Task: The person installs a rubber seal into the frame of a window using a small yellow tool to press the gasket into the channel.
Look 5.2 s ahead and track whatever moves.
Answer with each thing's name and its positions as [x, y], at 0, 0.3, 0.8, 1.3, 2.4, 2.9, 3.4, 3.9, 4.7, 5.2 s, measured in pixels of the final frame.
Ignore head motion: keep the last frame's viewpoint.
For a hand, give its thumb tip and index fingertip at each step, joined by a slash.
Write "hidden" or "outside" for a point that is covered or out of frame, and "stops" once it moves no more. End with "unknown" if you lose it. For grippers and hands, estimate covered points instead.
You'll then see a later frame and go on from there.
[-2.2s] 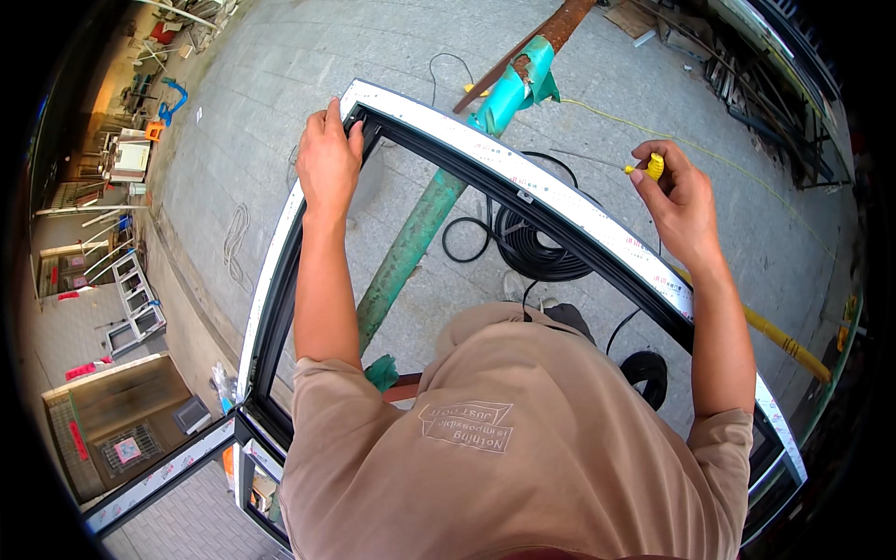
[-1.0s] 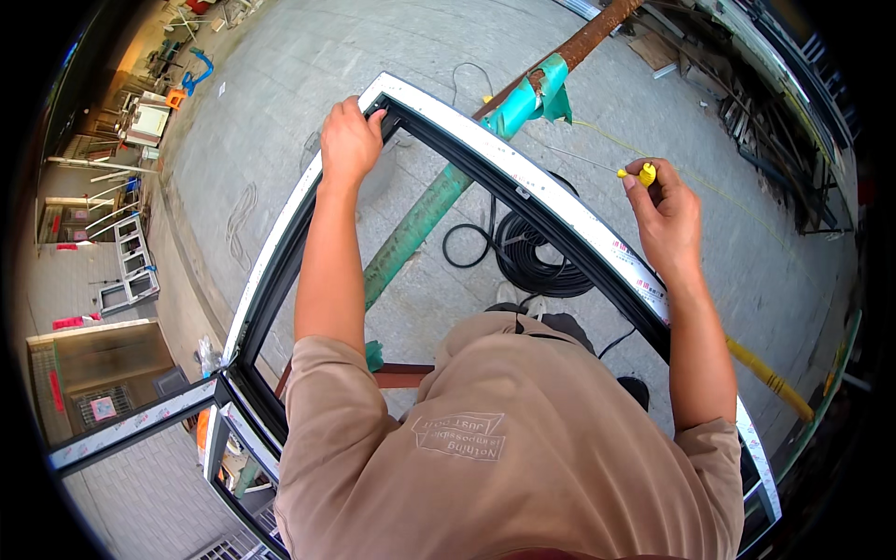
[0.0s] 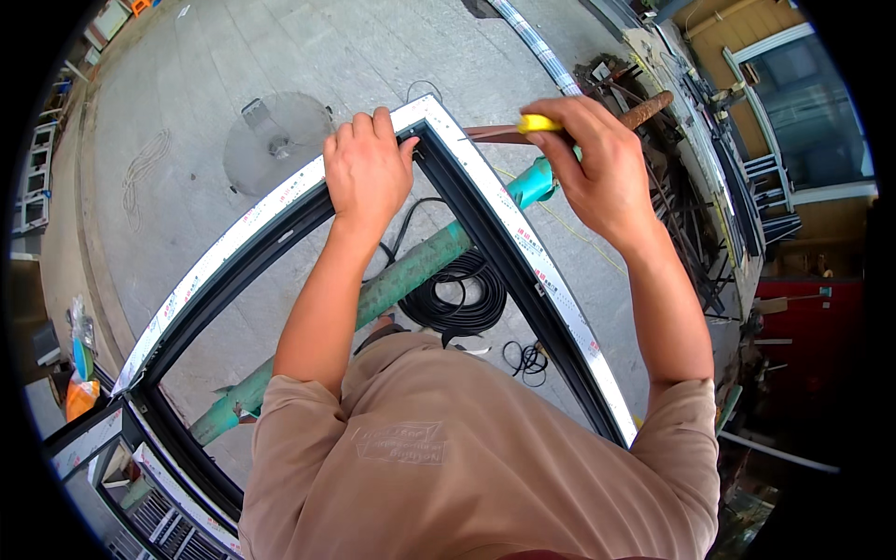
yellow T-handle hex key: [532, 125] [446, 87] [432, 83] [454, 89] [484, 88] [473, 86] [476, 80] [465, 92] [457, 92] [446, 85]
left hand: [408, 141]/[382, 116] [414, 143]/[389, 119] [416, 143]/[391, 121] [417, 144]/[390, 121] [436, 136]/[400, 118] [437, 135]/[402, 120] [439, 134]/[404, 120] [437, 136]/[403, 118] [429, 141]/[397, 121] [419, 144]/[392, 124]
right hand: [537, 136]/[533, 113] [459, 90]/[444, 75] [442, 88]/[430, 72] [465, 95]/[442, 74] [477, 73]/[494, 72] [503, 94]/[462, 65] [484, 86]/[453, 57] [452, 73]/[466, 68] [434, 65]/[442, 48] [453, 99]/[458, 74]

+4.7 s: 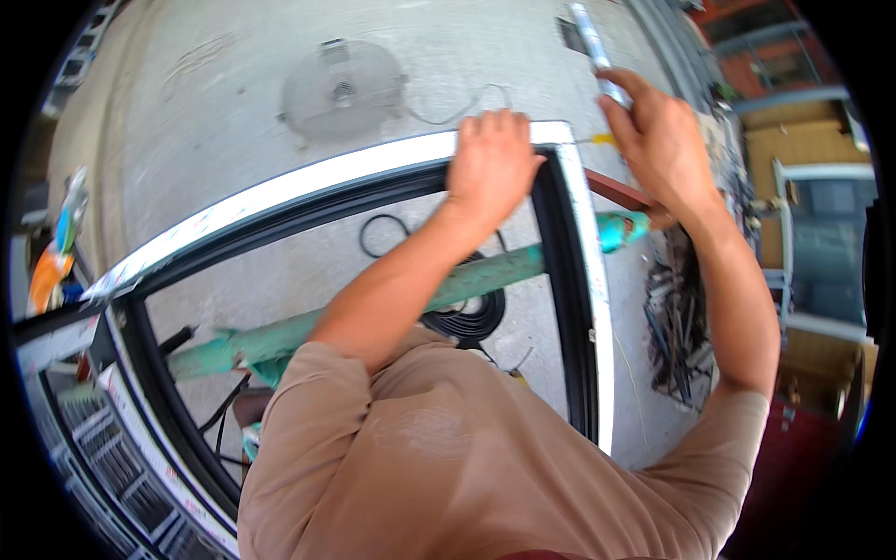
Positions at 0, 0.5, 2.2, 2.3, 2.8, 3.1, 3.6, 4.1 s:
yellow T-handle hex key: [603, 139] [597, 126] [679, 100] [673, 103] [654, 125] [627, 127] [602, 127] [613, 139]
left hand: [536, 160]/[516, 128] [526, 159]/[513, 130] [566, 136]/[559, 113] [566, 136]/[560, 113] [571, 129]/[563, 122] [549, 149]/[528, 126] [536, 149]/[518, 124] [538, 151]/[517, 124]
right hand: [599, 106]/[605, 92] [599, 144]/[609, 122] [682, 88]/[674, 66] [676, 86]/[665, 61] [668, 140]/[647, 92] [605, 84]/[606, 80] [598, 133]/[633, 146] [636, 178]/[601, 114]

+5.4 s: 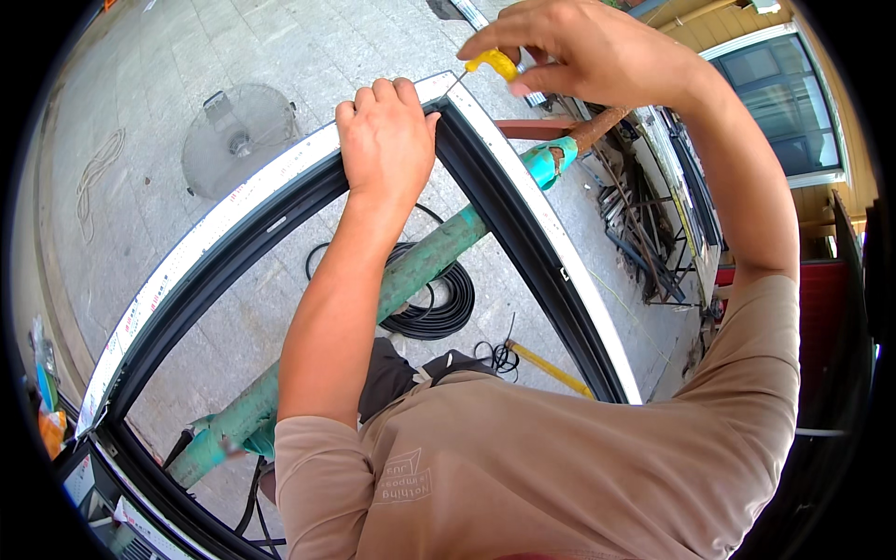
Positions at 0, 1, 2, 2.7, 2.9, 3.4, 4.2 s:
yellow T-handle hex key: [487, 60] [469, 63] [479, 51] [474, 44] [479, 49] [464, 26] [498, 47]
left hand: [429, 116]/[400, 98] [426, 117]/[398, 96] [421, 121]/[398, 94] [419, 121]/[398, 93] [419, 121]/[398, 89] [417, 122]/[411, 77] [418, 122]/[410, 80]
right hand: [535, 98]/[480, 59] [459, 51]/[521, 67] [448, 28]/[448, 12] [472, 68]/[481, 41] [474, 74]/[483, 44] [450, 46]/[459, 31] [488, 64]/[483, 40]

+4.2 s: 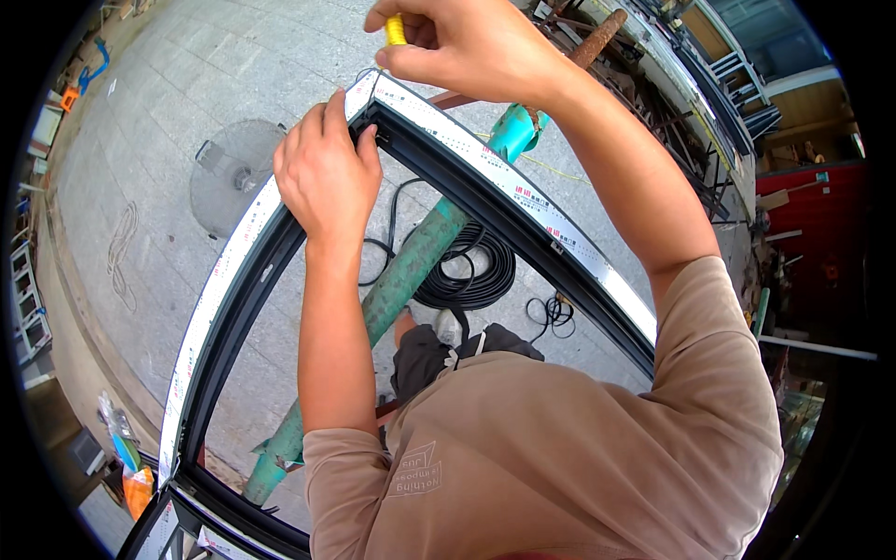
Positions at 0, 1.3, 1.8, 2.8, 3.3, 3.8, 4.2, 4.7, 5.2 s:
yellow T-handle hex key: [395, 32] hidden [365, 85] [359, 58] [364, 39] [365, 75] [369, 33] [374, 56] [362, 69]
left hand: [366, 129]/[339, 93] [361, 124]/[316, 103] [366, 120]/[322, 106] stops
right hand: [387, 57]/[381, 30] [331, 82]/[359, 58] [339, 45]/[371, 33] [375, 64]/[379, 36] [371, 55]/[366, 37] [372, 102]/[351, 75] [373, 66]/[397, 42] [383, 66]/[403, 43] [391, 82]/[372, 63]

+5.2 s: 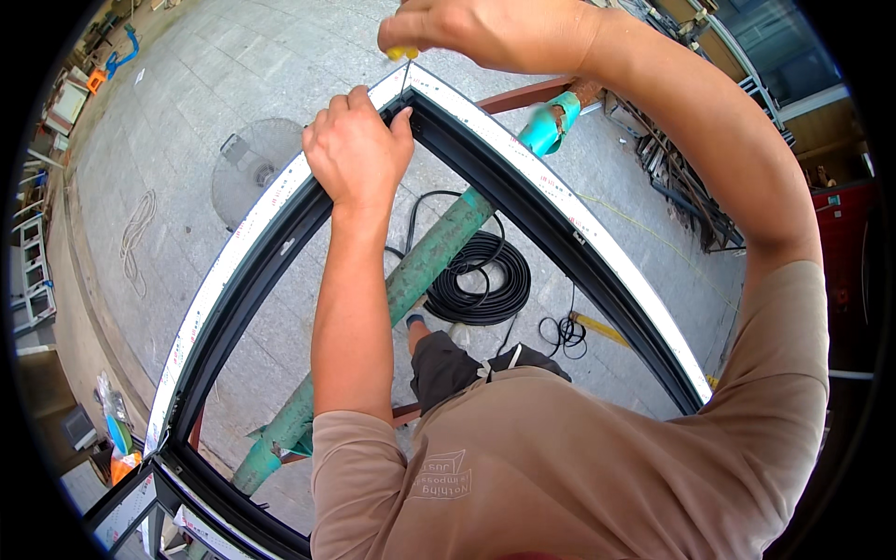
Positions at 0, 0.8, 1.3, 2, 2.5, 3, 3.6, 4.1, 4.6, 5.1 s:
yellow T-handle hex key: [405, 52] [403, 47] [427, 31] [412, 53] [412, 26] [406, 48] [413, 35] [422, 48] [414, 55] [433, 29]
right hand: [431, 65]/[414, 47] [415, 64]/[415, 43] [400, 52]/[443, 44] [408, 72]/[395, 52] [416, 62]/[438, 41] [431, 57]/[445, 41] [432, 47]/[411, 30] [403, 69]/[392, 43] [431, 70]/[413, 47] [412, 43]/[458, 46]

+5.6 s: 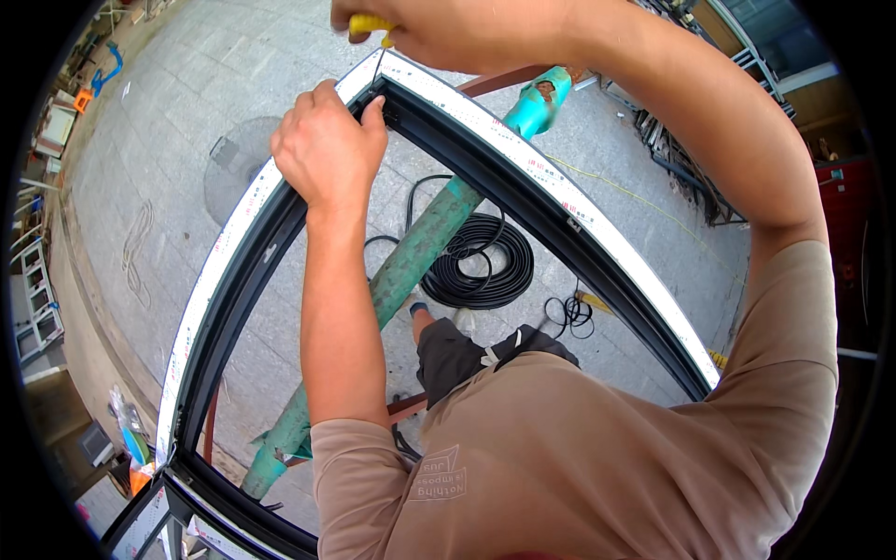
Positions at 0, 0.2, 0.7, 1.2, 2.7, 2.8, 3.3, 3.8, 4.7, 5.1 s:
yellow T-handle hex key: [372, 25] [374, 24] [378, 20] [380, 54] [365, 39] [368, 32] [366, 45] [374, 46] hidden hidden
left hand: [372, 104]/[331, 95] [372, 103]/[331, 91] [373, 104]/[331, 92] [372, 104]/[332, 94] [377, 100]/[330, 92] [377, 101]/[330, 94] [376, 99]/[329, 90] [374, 100]/[328, 94] [354, 106]/[313, 115] [355, 105]/[318, 96]
right hand: [396, 43]/[379, 25] [385, 77]/[379, 60] [381, 42]/[408, 28] [359, 37]/[380, 36] [370, 55]/[385, 35] [360, 52]/[396, 33] [401, 50]/[373, 38] [388, 71]/[387, 50] [306, 76]/[297, 73] [380, 53]/[367, 48]

